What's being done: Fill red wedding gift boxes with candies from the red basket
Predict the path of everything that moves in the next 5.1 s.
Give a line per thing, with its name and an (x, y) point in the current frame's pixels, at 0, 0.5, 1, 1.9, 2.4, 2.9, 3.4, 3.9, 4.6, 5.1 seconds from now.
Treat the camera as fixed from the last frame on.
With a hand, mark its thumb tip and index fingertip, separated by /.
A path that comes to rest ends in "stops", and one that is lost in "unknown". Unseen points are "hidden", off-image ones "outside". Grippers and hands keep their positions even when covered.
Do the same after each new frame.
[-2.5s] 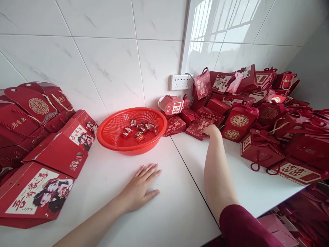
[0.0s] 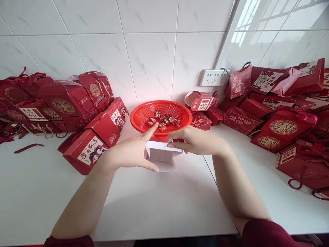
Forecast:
red floral gift box: (163, 156) (168, 149) (170, 149) (170, 149) (166, 157) (164, 148) (160, 152) (159, 157) (160, 149) (161, 152)
dark red wrapped candy: hidden hidden hidden hidden hidden hidden hidden hidden (184, 122) (163, 148)
left hand: (158, 168)/(159, 128) (162, 140)/(165, 145) (165, 159)/(168, 146) (168, 166)/(172, 145) (159, 158)/(141, 164) (155, 145)/(153, 151) (146, 155)/(156, 154) (139, 155)/(147, 161) (140, 150)/(146, 158) (144, 152)/(147, 161)
right hand: (171, 146)/(173, 151) (175, 134)/(176, 140) (175, 133)/(168, 135) unknown

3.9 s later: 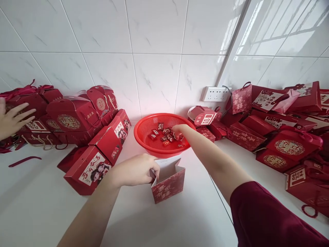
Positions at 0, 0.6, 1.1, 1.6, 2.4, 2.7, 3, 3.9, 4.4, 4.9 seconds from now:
red floral gift box: (168, 180) (168, 170) (170, 173) (175, 182) (173, 182) (171, 178) (173, 181) (178, 188) (176, 187) (173, 181)
dark red wrapped candy: hidden (198, 147) (175, 172) (168, 184) stops
orange-red wrapped candy: hidden hidden hidden hidden hidden hidden hidden (197, 160) (196, 228) (178, 184)
left hand: (148, 177)/(156, 184) (148, 172)/(154, 181) (153, 174)/(155, 184) (155, 182)/(157, 193) (160, 187)/(171, 191) (163, 184)/(178, 176) (163, 195)/(178, 180) (174, 207)/(182, 190) (169, 189)/(180, 187) (168, 185)/(169, 183)

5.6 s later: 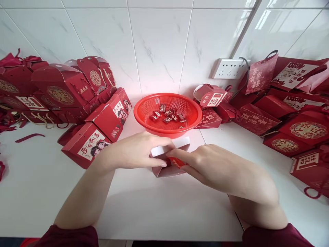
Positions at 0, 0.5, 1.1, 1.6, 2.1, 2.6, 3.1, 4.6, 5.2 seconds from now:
red floral gift box: (170, 158) (170, 158) (164, 152) (167, 157) (167, 154) (166, 155) (166, 155) (167, 155) (170, 166)
orange-red wrapped candy: (176, 162) (177, 154) (176, 159) (174, 163) stops
red candy with white label: hidden hidden hidden hidden (152, 113) (174, 117) (170, 126) (183, 192) (190, 205)
left hand: (167, 162)/(171, 160) (163, 157)/(173, 159) (156, 137)/(163, 138) (160, 161)/(152, 157) (159, 160)/(153, 157) (165, 133)/(161, 132) (164, 126)/(170, 126) (161, 153)/(158, 157) (156, 173)/(155, 174)
right hand: (182, 162)/(169, 160) (185, 162)/(187, 173) (181, 146)/(177, 147) (150, 120)/(150, 117) (153, 119)/(150, 114) (174, 126)/(176, 86) (175, 134)/(168, 115) (192, 198)/(184, 193) (205, 212)/(197, 206)

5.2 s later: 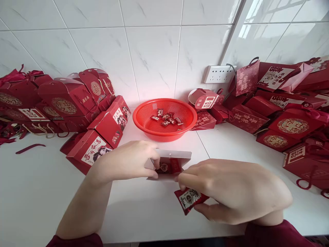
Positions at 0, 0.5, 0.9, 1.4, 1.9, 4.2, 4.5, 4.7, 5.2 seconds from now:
red floral gift box: (170, 165) (171, 168) (169, 163) (166, 162) (170, 168) (108, 116) (119, 117) (120, 120) (131, 141)
red candy with white label: (190, 198) (206, 212) (172, 171) (167, 168) hidden hidden hidden hidden hidden
left hand: (157, 173)/(156, 174) (158, 179)/(157, 176) (159, 174)/(154, 173) (159, 170)/(154, 170) (161, 180)/(156, 177) (91, 116)/(88, 130) (108, 116)/(106, 128) (115, 123)/(113, 130) (120, 137)/(111, 140)
right hand: (203, 204)/(196, 198) (217, 213)/(195, 207) (186, 162)/(174, 154) (174, 169)/(169, 166) unknown

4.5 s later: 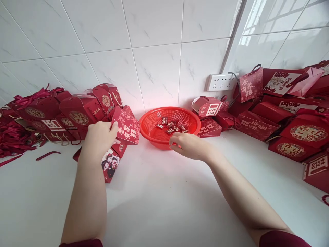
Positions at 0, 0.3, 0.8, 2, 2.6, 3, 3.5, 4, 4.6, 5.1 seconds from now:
red floral gift box: (126, 126) (127, 129) (137, 149) (143, 159) stops
red box with cartoon couple: (129, 111) (129, 111) (129, 111) (124, 110) (125, 113) (123, 112) (112, 100) stops
left hand: (117, 125)/(115, 136) (122, 132)/(121, 138) (127, 145)/(119, 147) (132, 158)/(127, 164) (133, 156)/(125, 161) (132, 156)/(125, 162) (132, 157)/(125, 161) (133, 156)/(127, 163) stops
right hand: (172, 146)/(173, 148) (173, 146)/(172, 148) (172, 144)/(173, 147) (126, 115)/(125, 112) (134, 116)/(136, 115) (131, 112)/(132, 110) (127, 115)/(119, 112) (129, 118)/(130, 116) (124, 114)/(126, 113) (128, 122)/(128, 118)

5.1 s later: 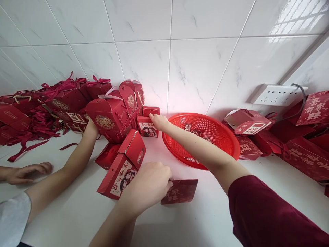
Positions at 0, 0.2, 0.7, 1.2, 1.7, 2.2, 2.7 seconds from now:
red box with cartoon couple: (118, 177) (118, 177) (118, 177) (118, 177) (118, 177) (128, 170) (144, 143)
red box with cartoon couple: (133, 148) (133, 148) (133, 148) (146, 137) (145, 134) (144, 128) (144, 128)
red box with cartoon couple: (148, 127) (149, 125) (149, 117) stops
left hand: (167, 181)/(162, 192) (167, 182)/(162, 193) (168, 180)/(162, 191) (168, 181)/(161, 189) (165, 180)/(161, 189) (166, 182)/(163, 193) (162, 178)/(155, 187)
right hand: (151, 125)/(151, 120) (153, 122)/(155, 118) (133, 136)/(127, 127) (147, 131)/(148, 126) (124, 140)/(125, 133) (135, 155)/(133, 156) (146, 136)/(147, 130)

